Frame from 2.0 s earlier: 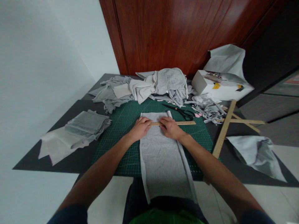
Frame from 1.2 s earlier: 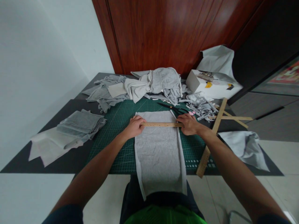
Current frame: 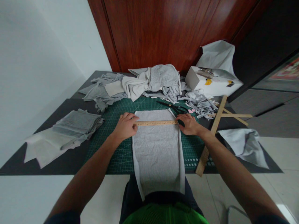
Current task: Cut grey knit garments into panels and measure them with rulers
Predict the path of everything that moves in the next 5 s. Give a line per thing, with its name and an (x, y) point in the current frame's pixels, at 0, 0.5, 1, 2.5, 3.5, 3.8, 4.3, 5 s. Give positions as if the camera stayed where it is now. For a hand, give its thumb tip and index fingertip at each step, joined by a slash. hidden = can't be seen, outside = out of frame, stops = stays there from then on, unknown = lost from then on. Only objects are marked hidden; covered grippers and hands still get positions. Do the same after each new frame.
left hand: (135, 126)/(139, 123) (144, 129)/(150, 126) (145, 132)/(146, 122) (137, 123)/(138, 122) (136, 126)/(138, 124) stops
right hand: (180, 126)/(175, 120) (163, 129)/(156, 122) (169, 131)/(162, 124) (176, 125)/(176, 120) (178, 127)/(174, 121) (180, 128)/(175, 120) (180, 126)/(178, 119) (180, 126)/(175, 121)

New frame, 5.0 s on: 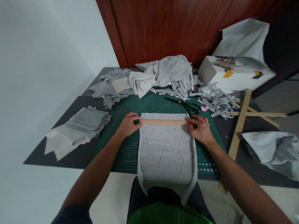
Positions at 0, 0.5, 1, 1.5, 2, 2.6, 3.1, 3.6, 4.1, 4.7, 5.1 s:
right hand: (191, 124)/(186, 119) (188, 122)/(185, 120) (186, 123)/(185, 119) (190, 125)/(186, 118) (191, 125)/(187, 119) (190, 123)/(187, 119) (193, 123)/(190, 117) (178, 131)/(172, 125) (179, 131)/(174, 123) (192, 124)/(190, 114) (192, 125)/(191, 114)

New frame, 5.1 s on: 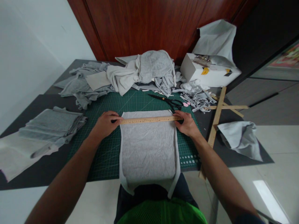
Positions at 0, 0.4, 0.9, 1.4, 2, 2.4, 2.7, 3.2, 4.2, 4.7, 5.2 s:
short wooden ruler: (151, 119) (151, 120) (152, 121) (164, 105) (173, 117) stops
long grey knit panel: (149, 149) (149, 149) (149, 149) (150, 152) (142, 151) (144, 152) (145, 152) (147, 153) (148, 150) (149, 152) (144, 147)
left hand: (121, 119)/(123, 120) (120, 120)/(122, 120) (120, 119)/(123, 120) (128, 130)/(120, 135) (123, 127)/(124, 132) (120, 134)/(120, 131) (115, 132)/(119, 125) (138, 133)/(147, 127) (125, 125)/(117, 117) (118, 141)/(117, 144) (114, 129)/(121, 117)
right hand: (176, 122)/(174, 111) (176, 122)/(174, 112) (175, 121)/(174, 112) (186, 117)/(182, 111) (172, 125)/(175, 121) (170, 135)/(169, 121) (170, 136)/(166, 122) (157, 139)/(152, 124) (168, 128)/(169, 119) (175, 130)/(171, 120) (170, 130)/(172, 119)

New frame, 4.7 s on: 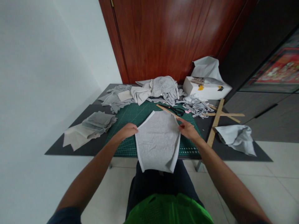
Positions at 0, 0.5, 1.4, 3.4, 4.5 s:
long grey knit panel: (158, 141) (155, 135) (152, 136) (157, 132) (101, 120)
left hand: (137, 132)/(137, 134) (136, 123)/(140, 116) (140, 119)/(141, 119) (154, 120)/(154, 119) (103, 123)/(86, 118)
right hand: (178, 128)/(175, 121) (174, 126)/(176, 119) (174, 130)/(175, 125) (154, 123)/(160, 109) (116, 119)/(115, 113)

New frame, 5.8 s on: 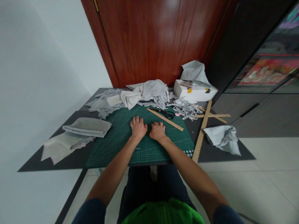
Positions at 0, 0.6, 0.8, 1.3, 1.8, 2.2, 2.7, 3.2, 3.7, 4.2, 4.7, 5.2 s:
smaller light grey knit piece: (223, 138) (223, 138) (223, 136) (219, 133) (182, 117) (152, 120) (153, 127) (145, 132) (148, 126) (141, 128) (141, 127) (144, 124)
left hand: (146, 126)/(145, 120) (184, 127)/(188, 124) (200, 132)/(205, 128) (207, 133)/(211, 131) (179, 114)/(181, 113) (144, 118)/(143, 110) (137, 117)/(137, 118) (135, 114)/(137, 116) (142, 125)/(141, 125) (131, 119)/(131, 120) (128, 116)/(128, 117) (132, 118)/(132, 115)
right hand: (151, 131)/(150, 128) (194, 130)/(193, 125) (208, 131)/(214, 127) (219, 136)/(221, 130) (188, 117)/(186, 112) (156, 115)/(154, 115) (155, 114)/(154, 116) (152, 130)/(150, 122) (160, 115)/(160, 113) (140, 134)/(144, 134) (154, 119)/(154, 114) (151, 120)/(154, 116)

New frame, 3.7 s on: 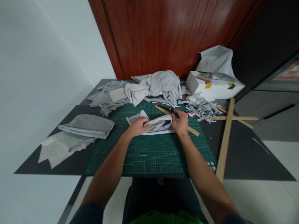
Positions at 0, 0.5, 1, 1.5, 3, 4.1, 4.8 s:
smaller light grey knit piece: (155, 124) (148, 127) (147, 126) (150, 123) (149, 122) (153, 133) (149, 127)
left hand: (150, 126)/(149, 126) (137, 118)/(137, 119) (134, 114)/(134, 115) (139, 118)/(139, 114) (130, 112)/(129, 107) (138, 115)/(135, 115) (136, 115)/(136, 112)
right hand: (172, 115)/(171, 112) (148, 137)/(152, 138) (165, 120)/(165, 113) (161, 121)/(164, 116) (173, 115)/(173, 112) (162, 127)/(166, 114) (162, 122)/(165, 121)

